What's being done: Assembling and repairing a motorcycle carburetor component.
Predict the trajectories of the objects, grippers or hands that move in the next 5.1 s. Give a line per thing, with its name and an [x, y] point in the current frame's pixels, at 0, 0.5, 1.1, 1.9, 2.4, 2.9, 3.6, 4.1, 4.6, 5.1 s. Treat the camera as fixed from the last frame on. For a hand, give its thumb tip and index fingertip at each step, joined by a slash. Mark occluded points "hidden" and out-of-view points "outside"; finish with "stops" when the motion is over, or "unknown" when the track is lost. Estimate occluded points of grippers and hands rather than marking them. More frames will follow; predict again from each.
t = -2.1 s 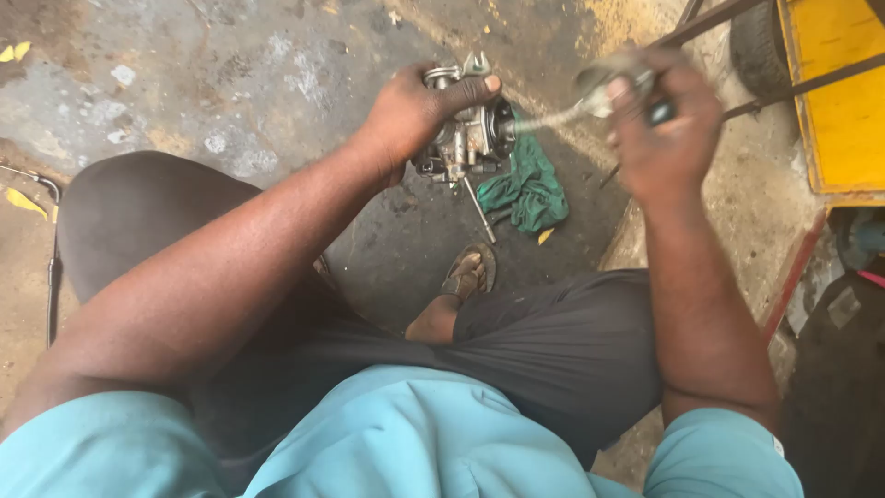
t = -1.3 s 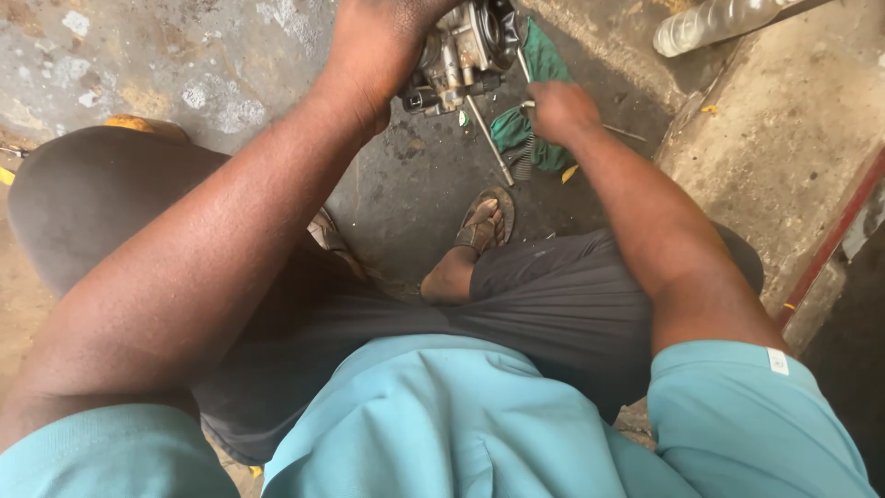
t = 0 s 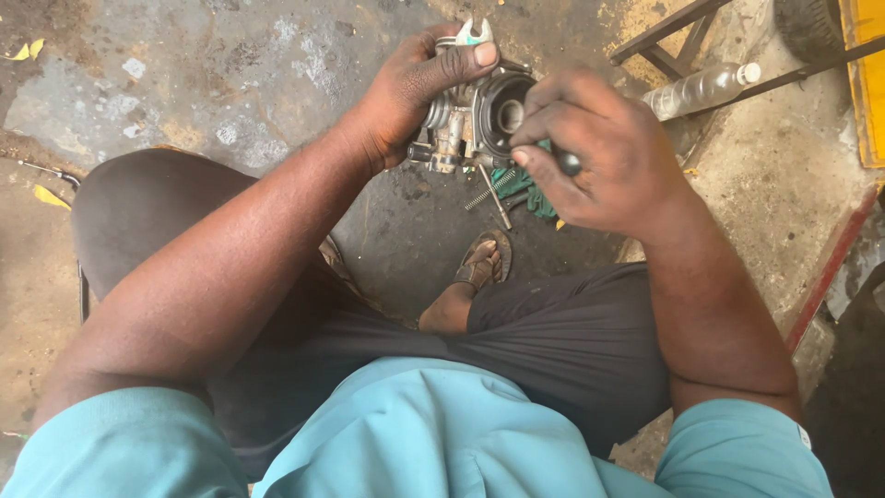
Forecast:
metal carburetor body: [473, 113] [478, 107] [483, 171] [473, 66] [456, 65] [399, 42] [440, 42] [461, 36] [455, 49] [454, 51]
black rubber diaphragm with slide piston: [506, 113] [586, 91] [579, 79] [463, 209] stops
green-handled screwdriver: [564, 160] [674, 170] [639, 74] [539, 201] [537, 179] [532, 124] hidden hidden hidden hidden
left hand: [485, 51]/[497, 56] [481, 54]/[488, 36] [494, 155]/[511, 138] outside/[479, 18] outside/[489, 40] outside outside/[456, 1] outside/[473, 4] outside/[461, 14] [423, 3]/[458, 27]
right hand: [515, 149]/[525, 142] [614, 125]/[627, 116] [596, 60]/[596, 63] [472, 201]/[468, 194] [470, 196]/[465, 183] [461, 102]/[500, 31] [438, 116]/[480, 76] [438, 117]/[473, 61] [431, 144]/[472, 53] [446, 132]/[471, 62]

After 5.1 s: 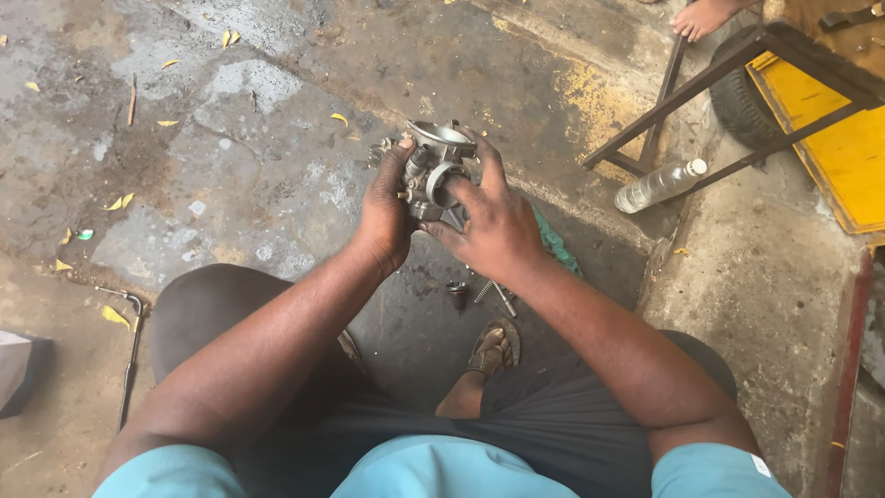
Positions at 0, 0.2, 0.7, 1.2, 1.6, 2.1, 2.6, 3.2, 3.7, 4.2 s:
green-handled screwdriver: hidden hidden hidden [487, 191] [516, 218] [554, 252] [558, 252] [562, 252] [558, 246] [560, 243]
left hand: [403, 145]/[435, 154] [396, 145]/[422, 141] [400, 140]/[423, 141] [410, 146]/[427, 147] [401, 144]/[419, 148] [404, 148]/[428, 146] [397, 144]/[424, 146] [405, 149]/[431, 150] stops
right hand: [432, 232]/[445, 180] [431, 233]/[452, 170] [429, 231]/[444, 189] [433, 235]/[444, 200] [431, 228]/[445, 185] [429, 233]/[441, 193] [430, 230]/[442, 182] [432, 233]/[449, 192] stops

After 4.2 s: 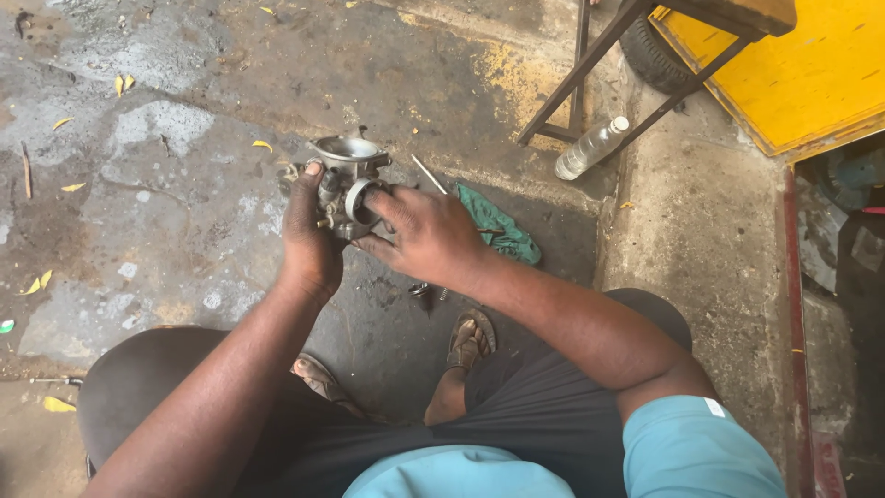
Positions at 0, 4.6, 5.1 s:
metal carburetor body: [344, 188] [412, 250] [410, 217]
green-handled screwdriver: [489, 232] [493, 155] [504, 200]
left hand: [307, 171]/[341, 168] [379, 207]/[434, 225] [367, 191]/[410, 191]
right hand: [361, 249]/[366, 200] [539, 80]/[524, 91] unknown

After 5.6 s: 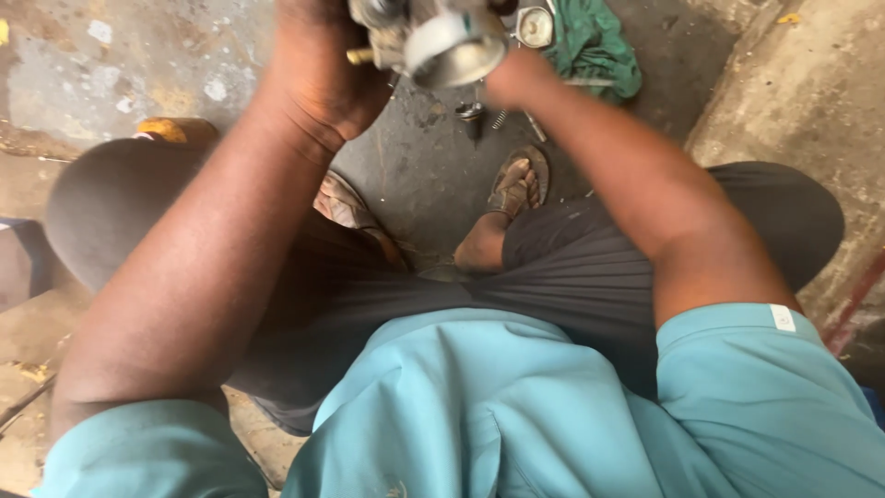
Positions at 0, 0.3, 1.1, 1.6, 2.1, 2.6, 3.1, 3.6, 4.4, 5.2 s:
metal carburetor body: [431, 35] [472, 30] [449, 26] [462, 67] [459, 72] [457, 65] [458, 54] [460, 75] [463, 82] [438, 64]
black rubber diaphragm with slide piston: [470, 118] [491, 93] outside [578, 32] [515, 71] [524, 81] [542, 73] [547, 70] [548, 97] [501, 38]
green-handled screwdriver: [581, 83] [553, 110] outside [718, 98] [636, 128] [624, 126] [679, 108] [627, 122] [600, 131] [597, 111]
left hand: outside outside outside [439, 12]/[485, 10] [456, 26]/[486, 19] [481, 65]/outside [485, 71]/outside [465, 77]/outside [478, 91]/[477, 19] [420, 32]/outside
right hand: [489, 90]/[482, 65] [464, 113]/[459, 102] outside [619, 68]/[656, 59] [548, 104]/[571, 93] [558, 117]/[567, 104] [582, 96]/[592, 63] [537, 143]/[560, 52] [517, 163]/[530, 45] [535, 83]/[553, 48]

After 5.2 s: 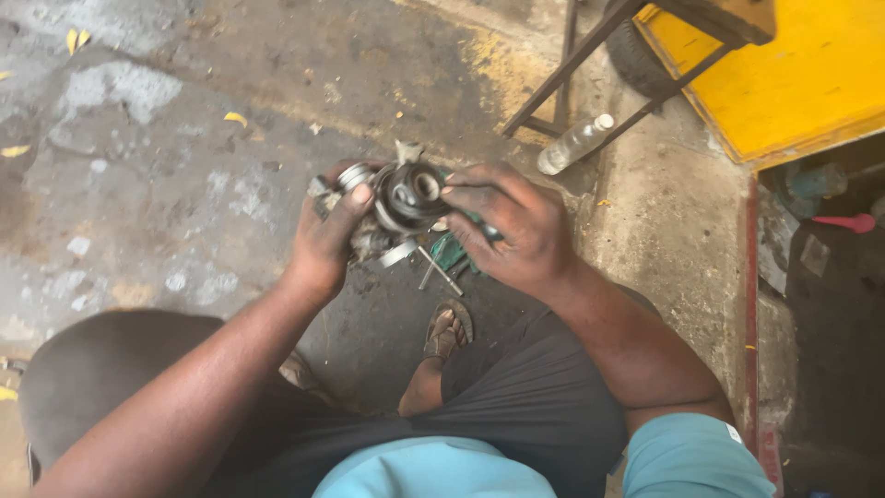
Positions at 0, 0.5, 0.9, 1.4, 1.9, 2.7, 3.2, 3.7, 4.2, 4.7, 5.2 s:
metal carburetor body: [379, 210] [378, 200] [384, 199] [389, 200] [387, 191] [385, 190] [387, 183] [396, 178] [434, 181] [409, 219] [407, 229]
black rubber diaphragm with slide piston: [413, 194] [414, 177] [426, 185] [438, 209] [442, 202] [444, 204] [450, 193] [460, 178] [486, 170] [445, 178] [450, 182]
green-handled screwdriver: [488, 230] [495, 239] [512, 231] [521, 230] [513, 232] [516, 232] [521, 228] [527, 216] [532, 201] [519, 189] [511, 177]
left hand: [364, 193]/[382, 170] [360, 174]/[377, 156] [377, 184]/[384, 159] [413, 221]/[392, 161] [418, 234]/[378, 147] [415, 234]/[379, 152] [429, 240]/[370, 149] [448, 237]/[366, 137] [424, 216]/[391, 168] [376, 169]/[430, 193] [368, 173]/[439, 208]
right hand: [445, 217]/[451, 195] [436, 217]/[448, 201] [455, 211]/[461, 193] [463, 233]/[464, 203] [458, 234]/[463, 209] [457, 232]/[463, 207] [463, 216]/[474, 196] [474, 199]/[478, 183] [479, 197]/[490, 167] [465, 190]/[470, 162] [469, 190]/[467, 167]

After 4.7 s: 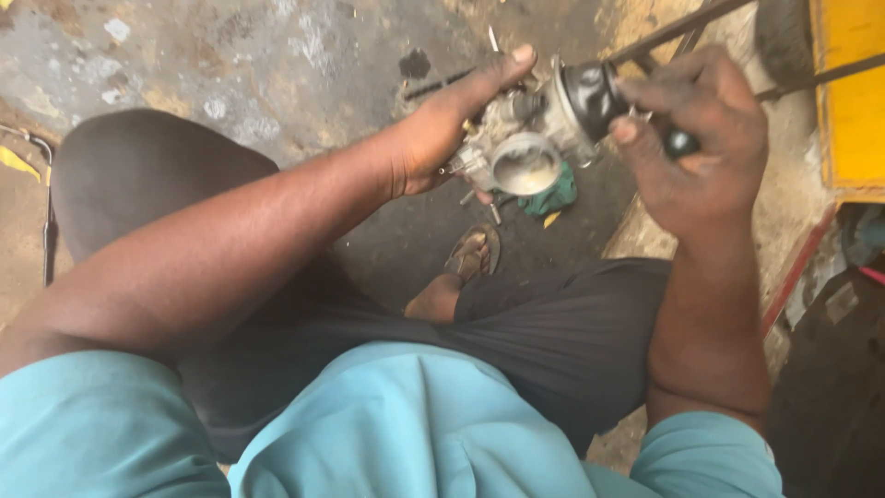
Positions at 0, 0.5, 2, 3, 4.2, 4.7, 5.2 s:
metal carburetor body: [523, 136] [518, 146] [518, 146] [503, 160] [541, 104] [537, 90] [534, 94]
black rubber diaphragm with slide piston: [592, 100] [594, 107] [594, 102] [574, 129] [596, 144] [590, 128] [591, 136]
green-handled screwdriver: [679, 142] [676, 125] [666, 130] [659, 161] [715, 176] [651, 188] [658, 189]
left hand: [521, 60]/[551, 114] [513, 61]/[555, 136] [511, 62]/[551, 123] [519, 70]/[548, 171] [539, 181]/[536, 40] [539, 167]/[520, 26] [535, 171]/[520, 28]
right hand: [610, 123]/[630, 91] [619, 124]/[620, 96] [612, 122]/[619, 97] [583, 169]/[598, 123] [620, 171]/[656, 140] [575, 164]/[603, 146] [576, 183]/[609, 147]

